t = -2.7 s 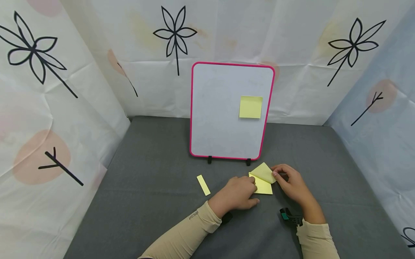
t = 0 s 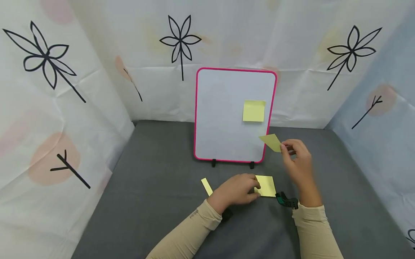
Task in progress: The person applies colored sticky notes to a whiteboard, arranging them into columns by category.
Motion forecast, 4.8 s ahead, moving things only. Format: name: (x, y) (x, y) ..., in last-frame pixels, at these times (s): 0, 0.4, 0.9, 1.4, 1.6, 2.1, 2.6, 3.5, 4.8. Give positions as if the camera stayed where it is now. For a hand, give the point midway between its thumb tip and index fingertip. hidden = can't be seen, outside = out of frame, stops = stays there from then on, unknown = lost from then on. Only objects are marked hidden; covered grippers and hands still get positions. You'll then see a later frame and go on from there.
square yellow sticky note: (272, 142) (260, 130) (253, 127) (253, 129) (252, 130) (253, 130) (254, 125) (254, 127) (252, 132)
left hand: (259, 194) (245, 178) (231, 165) (227, 163) (227, 162) (226, 162) (226, 161) (226, 162) (231, 158)
right hand: (283, 147) (270, 132) (264, 128) (264, 130) (263, 131) (264, 131) (266, 126) (265, 128) (259, 138)

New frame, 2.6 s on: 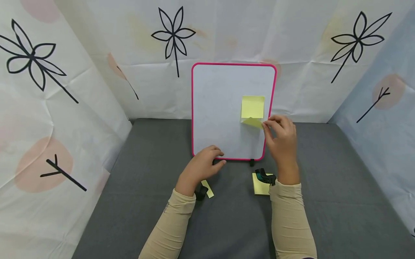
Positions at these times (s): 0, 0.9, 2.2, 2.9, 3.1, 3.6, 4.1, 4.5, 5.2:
square yellow sticky note: (252, 123) (252, 125) (250, 129) (251, 133) stops
left hand: (223, 161) (224, 161) (229, 157) (239, 151) (246, 146) (246, 141) (243, 144) unknown
right hand: (264, 124) (263, 125) (257, 136) (256, 141) (256, 141) (257, 137) (247, 133) (247, 132) (242, 133)

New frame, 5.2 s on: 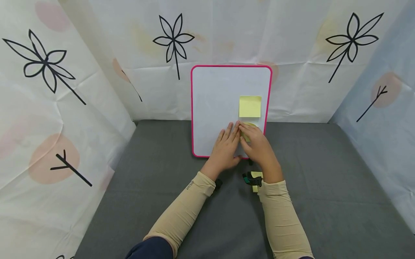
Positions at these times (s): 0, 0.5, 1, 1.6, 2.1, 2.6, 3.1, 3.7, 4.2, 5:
right hand: (239, 132) (243, 131) (253, 129) (249, 129) (249, 130) (253, 129) (249, 130) (252, 129) (249, 131) (237, 137)

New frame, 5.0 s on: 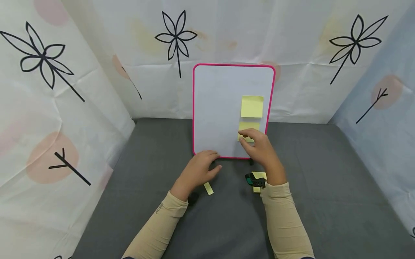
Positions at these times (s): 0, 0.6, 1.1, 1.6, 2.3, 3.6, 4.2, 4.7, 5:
left hand: (219, 162) (206, 168) (202, 180) (201, 185) (202, 188) (202, 183) stops
right hand: (239, 137) (219, 155) (214, 165) (212, 176) (210, 181) stops

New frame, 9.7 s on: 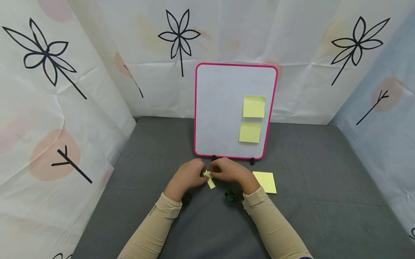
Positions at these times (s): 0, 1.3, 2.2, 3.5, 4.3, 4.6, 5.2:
right hand: (210, 176) (210, 174) (209, 170) (211, 165) stops

